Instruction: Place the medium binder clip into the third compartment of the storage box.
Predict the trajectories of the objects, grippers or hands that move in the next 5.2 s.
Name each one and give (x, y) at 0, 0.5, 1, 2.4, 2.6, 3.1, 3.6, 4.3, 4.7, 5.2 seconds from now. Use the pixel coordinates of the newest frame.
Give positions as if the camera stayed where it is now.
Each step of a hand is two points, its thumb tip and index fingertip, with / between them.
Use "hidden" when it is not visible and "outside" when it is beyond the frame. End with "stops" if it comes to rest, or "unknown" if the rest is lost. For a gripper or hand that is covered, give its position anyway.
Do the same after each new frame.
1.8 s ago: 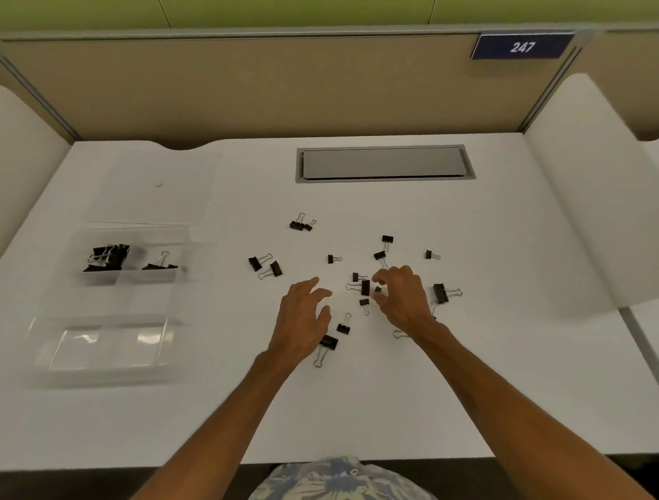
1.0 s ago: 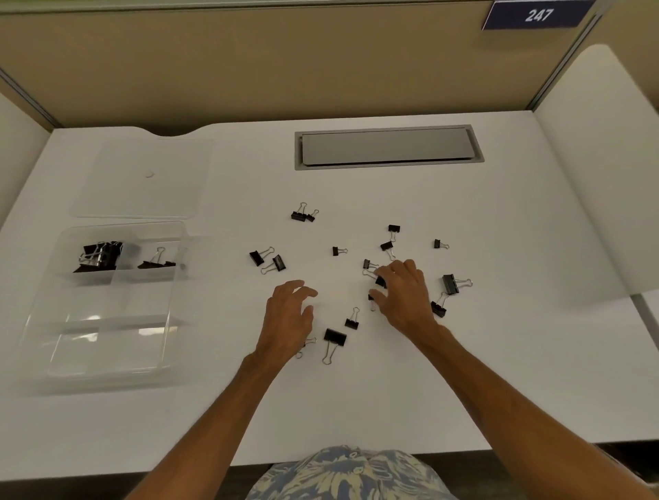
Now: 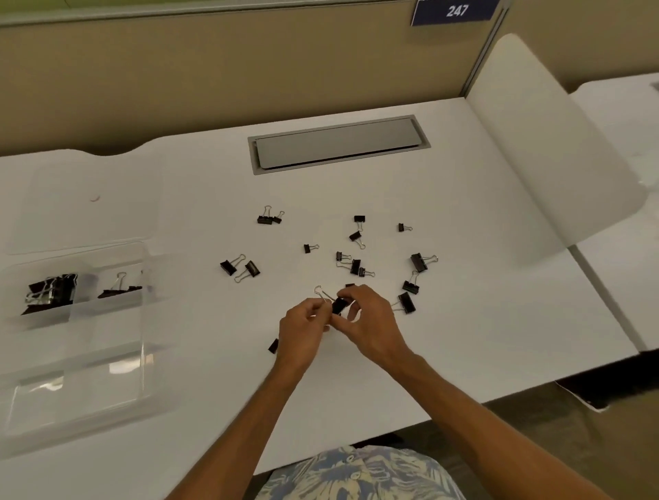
large black binder clip: (339, 304) (355, 310) (366, 325) (103, 342) (66, 327) (70, 269) (115, 269) stops
large black binder clip: (406, 303) (406, 303) (406, 309) (166, 322) (134, 310) (122, 257) (129, 268) (134, 267) stops
left hand: (327, 303)/(330, 304) (348, 301)/(353, 302) (362, 316)/(367, 316) (89, 354)/(93, 343) (50, 338)/(51, 329) (65, 275)/(58, 263) (92, 270)/(104, 256) (76, 284)/(83, 266) (146, 314)/(151, 290) (298, 355)/(293, 324)
right hand: (327, 314)/(338, 296) (401, 312)/(401, 287) (417, 322)/(408, 303) (164, 323)/(161, 314) (127, 313)/(130, 303) (112, 265)/(110, 253) (120, 265)/(118, 259) (149, 270)/(145, 264) (206, 299)/(206, 285) (356, 343)/(355, 320)

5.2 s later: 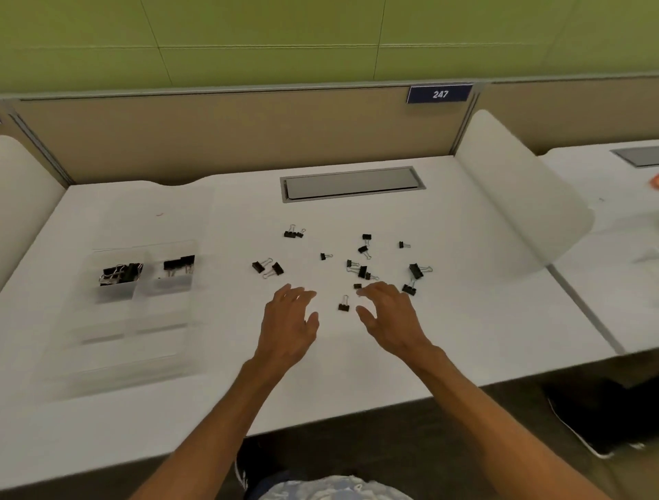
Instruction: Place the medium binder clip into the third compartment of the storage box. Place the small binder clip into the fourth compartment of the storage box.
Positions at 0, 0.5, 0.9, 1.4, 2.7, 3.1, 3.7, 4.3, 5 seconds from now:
large black binder clip: (416, 271) (416, 271) (416, 271) (418, 273) (406, 287) (348, 280) (226, 272) (177, 265) (177, 261)
left hand: (314, 312)/(312, 291) (390, 306)/(387, 286) (419, 275)/(411, 254) (423, 273)/(418, 261) (404, 279)/(402, 278) (301, 286)/(300, 280) (173, 287)/(174, 277) (150, 271)/(150, 262) (151, 258)/(153, 250)
right hand: (361, 308)/(360, 292) (437, 303)/(435, 289) (450, 280)/(447, 272) (455, 275)/(450, 269) (416, 283)/(410, 279) (357, 274)/(355, 270) (228, 277)/(229, 265) (177, 262)/(176, 253) (185, 250)/(176, 250)

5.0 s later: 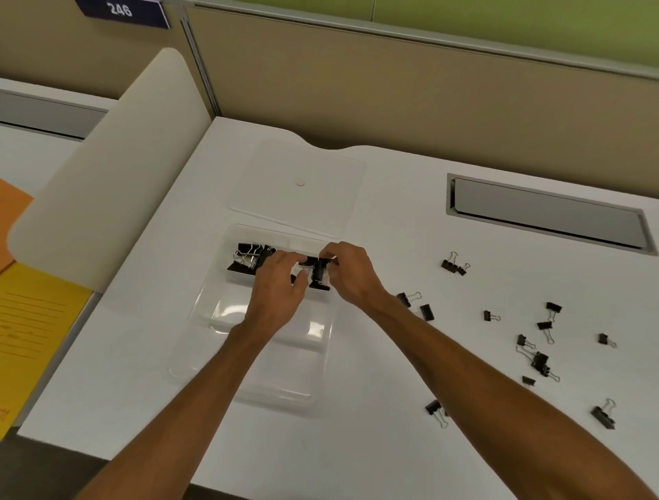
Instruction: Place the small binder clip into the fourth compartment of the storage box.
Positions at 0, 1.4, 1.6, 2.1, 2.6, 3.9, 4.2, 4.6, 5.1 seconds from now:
medium black binder clip: (426, 312) (448, 319) (461, 331) (461, 342) (400, 338) (251, 312) (259, 319) stops
medium black binder clip: (404, 300) (404, 300) (405, 300) (404, 318) (333, 339) (232, 307) (230, 315) stops
left hand: (302, 270)/(304, 258) (408, 313)/(399, 289) (417, 308)/(403, 286) (419, 333)/(404, 318) (345, 352)/(329, 340) (218, 292)/(218, 293) (215, 293)/(221, 283) (234, 289)/(244, 269) (347, 308)/(352, 289)
right hand: (337, 265)/(326, 261) (450, 332)/(453, 318) (462, 344)/(465, 329) (467, 364)/(466, 340) (407, 343)/(402, 332) (249, 300)/(254, 298) (245, 297)/(246, 288) (292, 297)/(284, 290) (383, 329)/(383, 316)

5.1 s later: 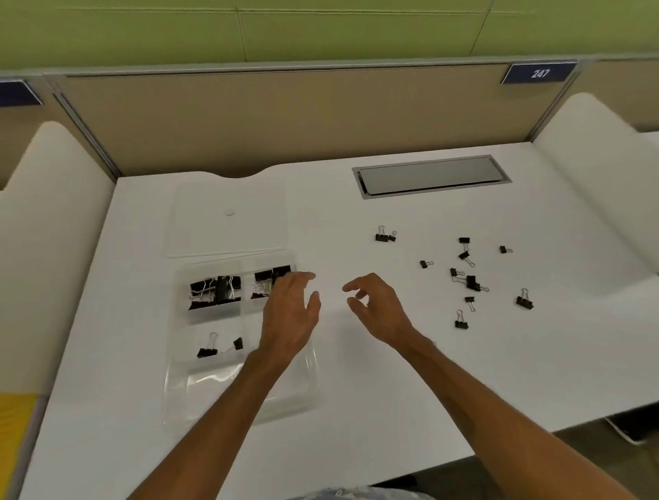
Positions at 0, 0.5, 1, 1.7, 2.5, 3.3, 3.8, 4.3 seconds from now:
medium black binder clip: (382, 237) (382, 237) (384, 238) (405, 272) (429, 290) (280, 313) (194, 332) (204, 334)
medium black binder clip: (471, 281) (471, 281) (471, 281) (471, 281) (472, 278) (314, 313) (220, 335) (216, 332)
left hand: (315, 291)/(313, 275) (397, 261)/(372, 243) (393, 239)/(383, 230) (419, 271)/(406, 263) (434, 292)/(430, 284) (276, 311)/(276, 308) (182, 333)/(186, 323) (202, 323)/(196, 320)
right hand: (350, 300)/(346, 289) (430, 280)/(423, 274) (447, 283)/(440, 280) (484, 280)/(479, 271) (469, 286)/(475, 273) (318, 308)/(313, 304) (222, 327)/(223, 323) (217, 321)/(219, 320)

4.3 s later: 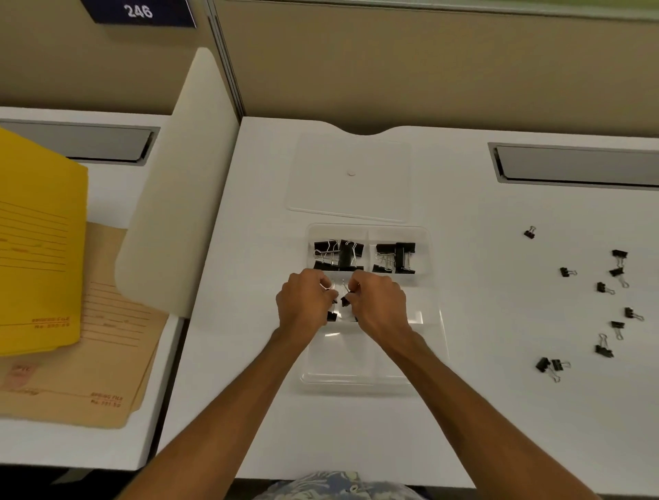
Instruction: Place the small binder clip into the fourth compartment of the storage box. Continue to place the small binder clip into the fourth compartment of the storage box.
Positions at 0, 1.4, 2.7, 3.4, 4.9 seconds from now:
medium black binder clip: outside outside outside outside (537, 317)
left hand: (336, 288)/(328, 283) (553, 408)/(554, 388) outside outside (479, 345)/(465, 317)
right hand: (351, 290)/(352, 289) (600, 426)/(597, 412) outside outside (545, 328)/(537, 315)

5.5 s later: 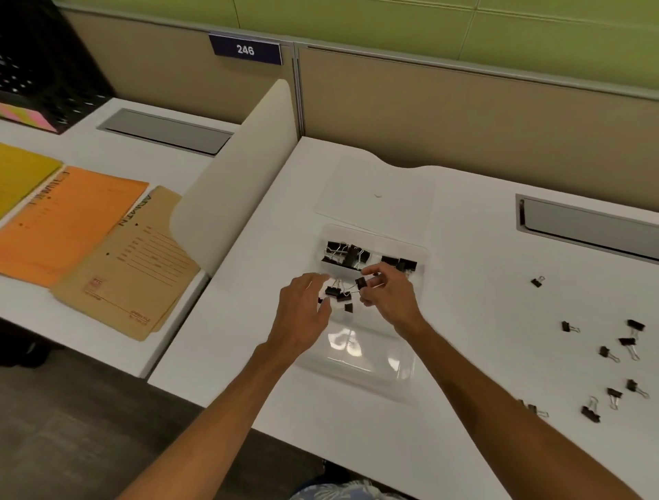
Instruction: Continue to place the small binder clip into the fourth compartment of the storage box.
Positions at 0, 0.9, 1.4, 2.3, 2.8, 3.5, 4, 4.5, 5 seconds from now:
small black binder clip: (518, 407) (518, 407) (518, 407) (518, 407) (513, 405) (573, 407) (565, 409) (464, 372) (351, 317)
small black binder clip: (590, 413) (590, 413) (590, 413) (590, 413) (590, 413) (630, 411) (623, 404) (509, 377) (399, 329)
left hand: (327, 297)/(327, 275) (340, 287)/(343, 268) (454, 341)/(460, 322) (513, 418)/(532, 391) (508, 410)/(517, 402) (575, 415)/(576, 404) (570, 418)/(562, 402) (468, 379)/(459, 365) (351, 321)/(350, 310)
right hand: (364, 294)/(363, 276) (376, 285)/(367, 280) (506, 348)/(497, 339) (627, 423)/(619, 416) (617, 433)/(613, 416) (646, 418)/(635, 413) (640, 407)/(623, 399) (524, 385)/(516, 371) (406, 338)/(406, 327)

